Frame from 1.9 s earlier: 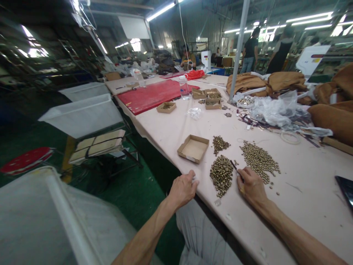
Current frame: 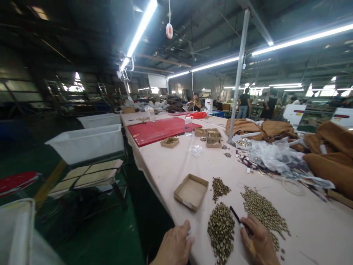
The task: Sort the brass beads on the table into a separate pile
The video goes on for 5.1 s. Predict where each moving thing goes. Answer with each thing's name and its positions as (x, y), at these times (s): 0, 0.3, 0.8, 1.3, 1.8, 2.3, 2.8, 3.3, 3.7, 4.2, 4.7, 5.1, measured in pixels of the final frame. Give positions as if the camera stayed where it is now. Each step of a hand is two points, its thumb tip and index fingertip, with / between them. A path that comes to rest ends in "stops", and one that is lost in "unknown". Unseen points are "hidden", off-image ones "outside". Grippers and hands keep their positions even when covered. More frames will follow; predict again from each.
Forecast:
thin dark sorting tool: (238, 219) (244, 220) (244, 221) (242, 218) (240, 213) (238, 213) (239, 213) (240, 210) (240, 209) (242, 208) (232, 207) (232, 208)
left hand: (190, 239)/(191, 230) (197, 239)/(194, 234) (198, 239)/(195, 234) (198, 238)/(195, 233) (197, 238)/(194, 233) (197, 238)/(194, 232) (197, 238)/(194, 233) (197, 238)/(194, 232) (197, 238)/(195, 232) (197, 241)/(194, 236) stops
right hand: (244, 227)/(240, 221) (250, 232)/(245, 227) (249, 230)/(244, 223) (247, 227)/(243, 222) (245, 223)/(241, 218) (244, 224)/(240, 220) (244, 223)/(242, 223) (245, 223)/(241, 221) (245, 222)/(242, 223) (249, 221)/(245, 216) (238, 215)/(234, 211) (238, 215)/(234, 212)

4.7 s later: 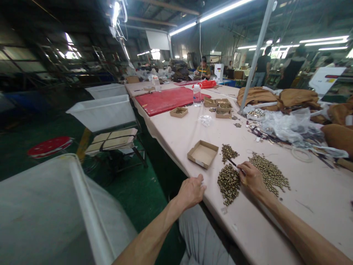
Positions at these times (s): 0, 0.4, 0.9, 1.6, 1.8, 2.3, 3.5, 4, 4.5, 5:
thin dark sorting tool: (236, 165) (236, 166) (236, 165) (239, 164) (242, 163) (238, 162) (249, 182) (249, 184) (249, 180) (259, 178)
right hand: (241, 171)/(237, 168) (240, 171)/(237, 169) (239, 171)/(237, 170) (242, 171)/(240, 169) (246, 170)/(244, 168) (244, 169)/(242, 169) (254, 193)/(250, 187) (255, 193)/(251, 188) (254, 190)/(250, 187) (262, 186)/(259, 182)

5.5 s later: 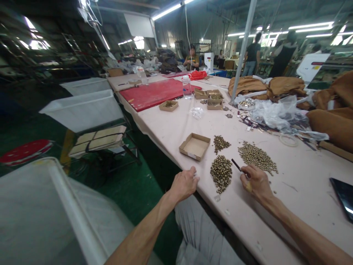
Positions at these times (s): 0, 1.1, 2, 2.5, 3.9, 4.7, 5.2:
thin dark sorting tool: (238, 167) (235, 168) (235, 166) (237, 164) (238, 151) (232, 165) (233, 163)
right hand: (245, 174)/(241, 171) (239, 175)/(236, 171) (239, 173)/(237, 169) (241, 171)/(238, 168) (242, 157)/(241, 157) (236, 170)/(233, 168) (237, 168)/(235, 166)

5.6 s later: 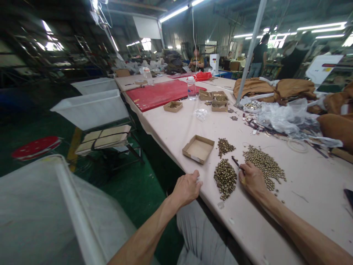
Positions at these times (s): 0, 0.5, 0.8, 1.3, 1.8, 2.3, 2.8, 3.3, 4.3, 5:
thin dark sorting tool: (238, 164) (236, 161) (235, 159) (236, 158) (236, 157) (235, 157) (242, 154) (228, 161) (229, 160) (231, 158)
right hand: (242, 170)/(239, 168) (240, 170)/(239, 169) (240, 168)/(238, 168) (240, 168)/(238, 169) (240, 167)/(238, 167) (239, 167)/(237, 166) (243, 163)/(242, 162) (237, 167)/(232, 165) stops

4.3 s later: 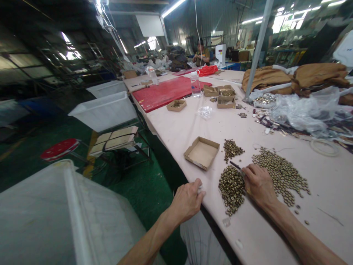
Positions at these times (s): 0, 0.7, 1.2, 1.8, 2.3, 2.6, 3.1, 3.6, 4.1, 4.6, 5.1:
thin dark sorting tool: (237, 166) (240, 164) (257, 174) (256, 195) (256, 192) (257, 191) (255, 188) (252, 184) (253, 184) (252, 182) (248, 179)
right hand: (249, 177)/(243, 173) (247, 174)/(244, 172) (266, 187)/(261, 181) (264, 207)/(259, 200) (263, 204)/(259, 197) (264, 202)/(260, 196) (262, 201)/(257, 196) (260, 198)/(256, 194) (259, 197)/(256, 192) (258, 195)/(254, 189) (260, 193)/(253, 188)

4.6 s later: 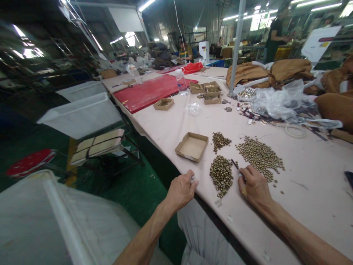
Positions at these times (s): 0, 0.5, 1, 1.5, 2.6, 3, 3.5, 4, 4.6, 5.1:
thin dark sorting tool: (238, 168) (234, 166) (241, 155) (236, 171) (236, 170) (238, 163) (230, 163) (229, 163) (233, 164) (231, 160)
right hand: (243, 178)/(240, 174) (245, 176)/(239, 173) (248, 165)/(244, 163) (243, 180)/(239, 177) (242, 179)/(238, 175) (244, 170)/(241, 166) (238, 170)/(234, 168) (237, 171)/(233, 168) (239, 172)/(236, 168) (237, 168)/(234, 165)

